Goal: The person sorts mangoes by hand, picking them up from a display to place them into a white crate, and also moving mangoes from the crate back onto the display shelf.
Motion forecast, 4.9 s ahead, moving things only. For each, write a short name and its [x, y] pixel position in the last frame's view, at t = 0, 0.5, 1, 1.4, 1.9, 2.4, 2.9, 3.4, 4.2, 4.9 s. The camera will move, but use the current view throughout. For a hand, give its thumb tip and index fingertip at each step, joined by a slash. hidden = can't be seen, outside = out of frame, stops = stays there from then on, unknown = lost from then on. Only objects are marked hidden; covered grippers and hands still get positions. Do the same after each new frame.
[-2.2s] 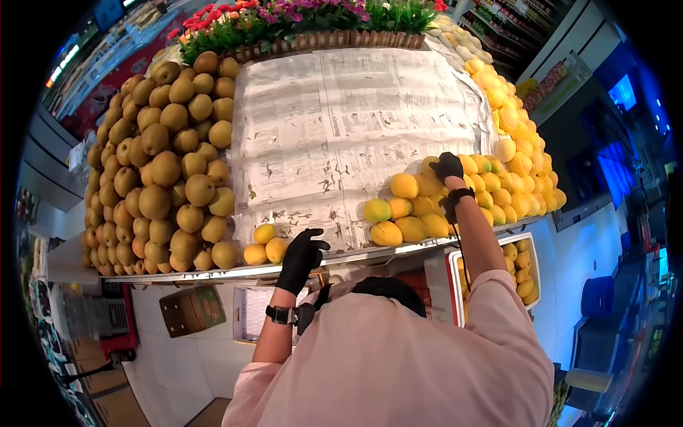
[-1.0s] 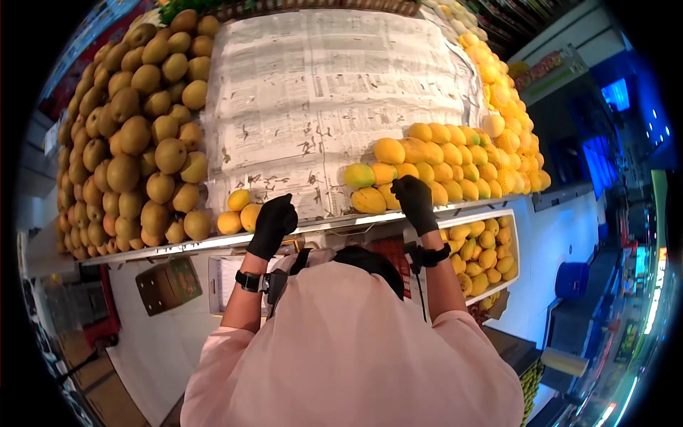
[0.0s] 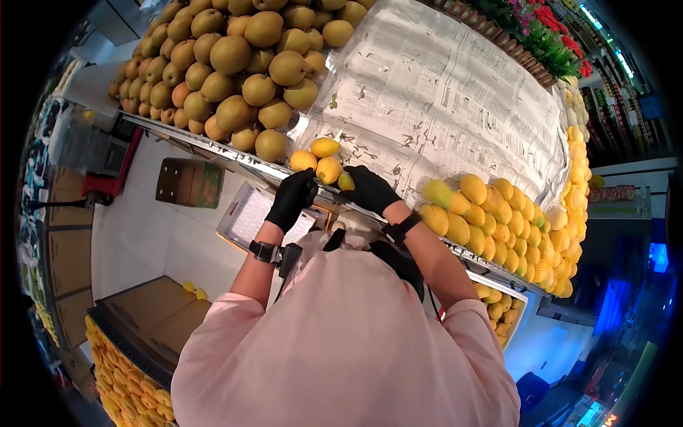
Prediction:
yellow mango with a green end: [347, 180] [372, 173] [416, 176] [428, 178] [443, 185] [439, 188] [468, 209] [485, 224] [476, 220] [495, 176]
left hand: [310, 171]/[308, 185] [334, 163]/[335, 178] [394, 173]/[398, 167] [409, 180]/[411, 166] [421, 201]/[426, 164] [417, 169]/[424, 182] [447, 189]/[446, 199] [472, 218]/[470, 208] [454, 203]/[453, 223] [390, 195]/[399, 209]
right hand: [344, 192]/[347, 173] [371, 174]/[373, 164] [412, 187]/[419, 165] [425, 195]/[432, 174] [434, 201]/[449, 171] [439, 212]/[451, 179] [463, 222]/[475, 198] [482, 240]/[491, 220] [470, 233]/[479, 221] [493, 173]/[494, 179]

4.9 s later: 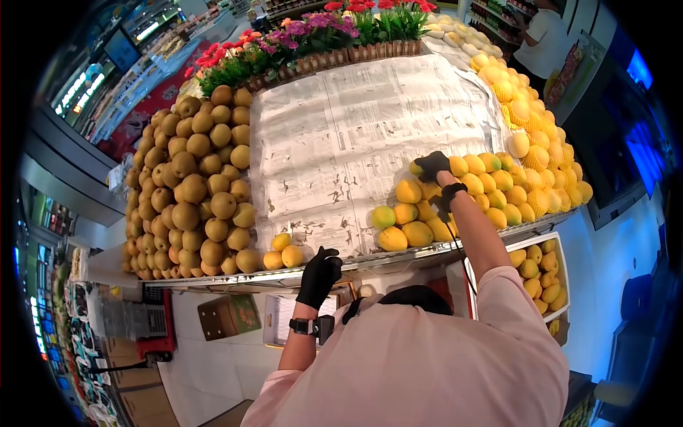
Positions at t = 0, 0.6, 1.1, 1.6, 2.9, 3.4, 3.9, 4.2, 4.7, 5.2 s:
yellow mango: [281, 241] [281, 241] [281, 241] [281, 241] [281, 241] [281, 241] [284, 234] [275, 227] [257, 213] [377, 235]
left hand: [322, 249]/[337, 253] [322, 252]/[336, 256] [331, 250]/[333, 259] [370, 257]/[363, 273] [299, 274]/[290, 272] [297, 251]/[280, 249] [294, 242]/[284, 229] [287, 240]/[282, 231] [259, 209]/[253, 202] [372, 233]/[372, 221]
right hand: [414, 166]/[422, 169] [429, 165]/[434, 167] [442, 192]/[443, 202] [454, 244]/[454, 254] [442, 254]/[439, 255] [455, 254]/[451, 255] [450, 251]/[446, 253] [459, 253]/[456, 256] [460, 246]/[455, 245] [417, 242]/[412, 234]

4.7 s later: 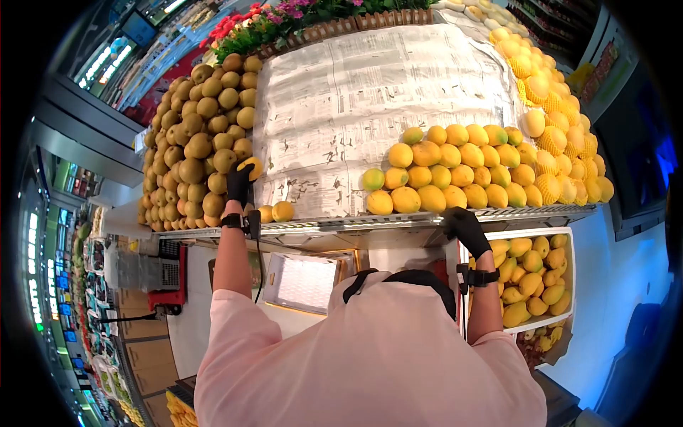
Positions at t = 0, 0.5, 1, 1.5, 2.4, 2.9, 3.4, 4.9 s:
yellow mango: [251, 168] [348, 190] [372, 199] [361, 205] [339, 171] [343, 166] [354, 203] [376, 157]
left hand: [251, 164]/[248, 158] [338, 188]/[345, 177] [371, 207]/[365, 190] [347, 202]/[355, 193] [338, 186]/[340, 170] [331, 171]/[342, 158] [342, 208]/[347, 186] [315, 195]/[323, 195]
right hand: [446, 218]/[442, 217] [391, 203]/[389, 196] [369, 213]/[371, 198] [370, 209]/[371, 197] [357, 168]/[352, 165] [350, 160]/[347, 157] [344, 200]/[347, 191] [382, 163]/[387, 154]

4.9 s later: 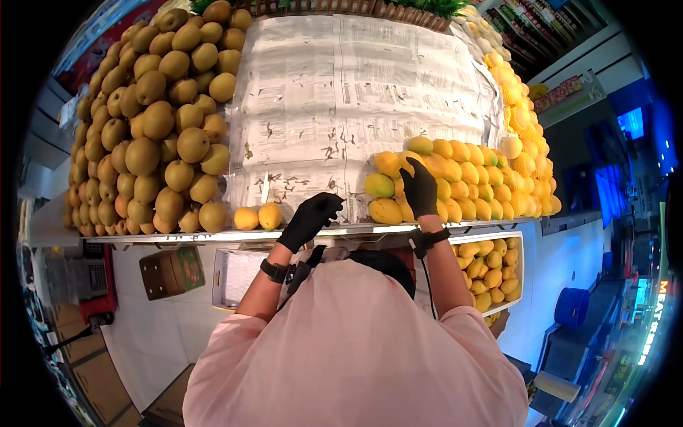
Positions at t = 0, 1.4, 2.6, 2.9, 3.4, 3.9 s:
yellow mango with a green tinge: [270, 216] [270, 216] [270, 216] [270, 216] [270, 215] [281, 203]
left hand: [335, 204]/[341, 204] [401, 243]/[403, 253] [285, 239]/[291, 247] [259, 242]/[267, 247] [242, 270]/[247, 268] [244, 273]/[248, 271]
right hand: [404, 174]/[408, 165] [457, 254]/[454, 247] [395, 230]/[392, 236] [368, 227]/[366, 231] [276, 234]/[266, 205] [274, 211]/[277, 194]

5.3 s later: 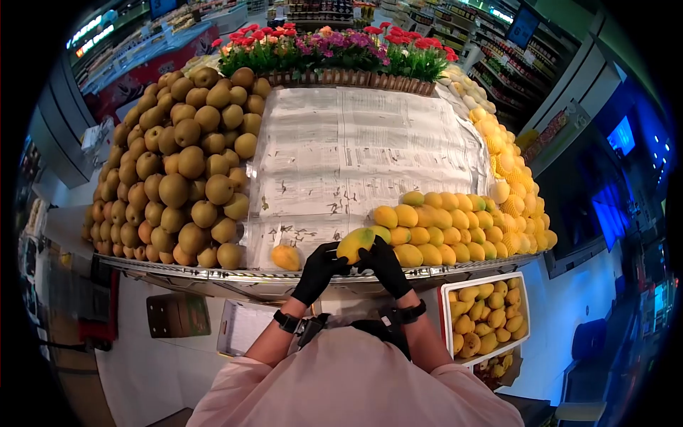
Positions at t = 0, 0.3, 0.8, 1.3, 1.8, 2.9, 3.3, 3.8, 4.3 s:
yellow mango with a green tinge: [356, 246] [360, 247] [369, 249] [354, 243] [368, 267] [394, 190] [391, 196] stops
left hand: [346, 259]/[341, 244] [356, 267]/[344, 240] [360, 264]/[349, 236] [350, 258]/[350, 240] [360, 279]/[356, 249] [338, 259]/[331, 240] [322, 260]/[317, 246] [304, 259]/[306, 258] [278, 259]/[266, 251]
right hand: [357, 255]/[359, 239] [354, 258]/[363, 233] [361, 264]/[372, 228] [370, 258]/[368, 237] [378, 256]/[367, 258] [388, 192]/[400, 185] [393, 193]/[397, 190] [399, 205]/[399, 211] [357, 259]/[355, 262]

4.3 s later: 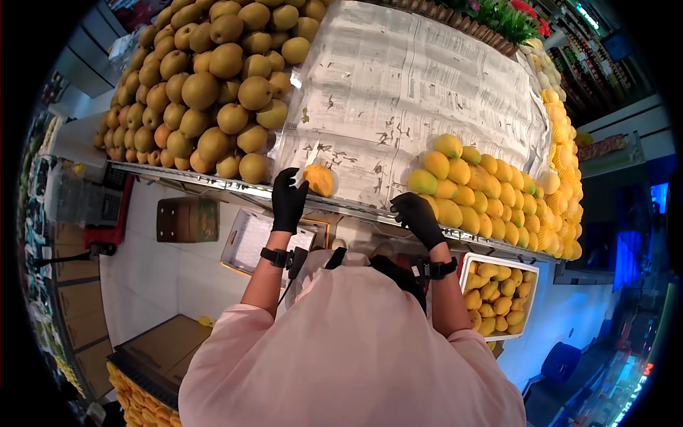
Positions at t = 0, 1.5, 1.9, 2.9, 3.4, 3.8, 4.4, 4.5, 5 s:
orange-yellow mango: [318, 179] [389, 178] [391, 164] [427, 186] [473, 209] [502, 215] [568, 194] [564, 184] [542, 175]
left hand: [308, 182]/[296, 170] [388, 193]/[377, 153] [384, 178]/[383, 158] [420, 206]/[419, 168] [457, 211]/[462, 194] [488, 221]/[492, 208] [475, 197]/[476, 190] [475, 196]/[475, 190] [467, 195]/[465, 187]
right hand: [398, 204]/[394, 206] [378, 200]/[386, 179] [390, 186]/[406, 163] [418, 202]/[431, 182] [489, 219]/[483, 200] [512, 228]/[514, 209] [571, 196]/[565, 194] [568, 184]/[561, 186] [545, 169]/[545, 168]

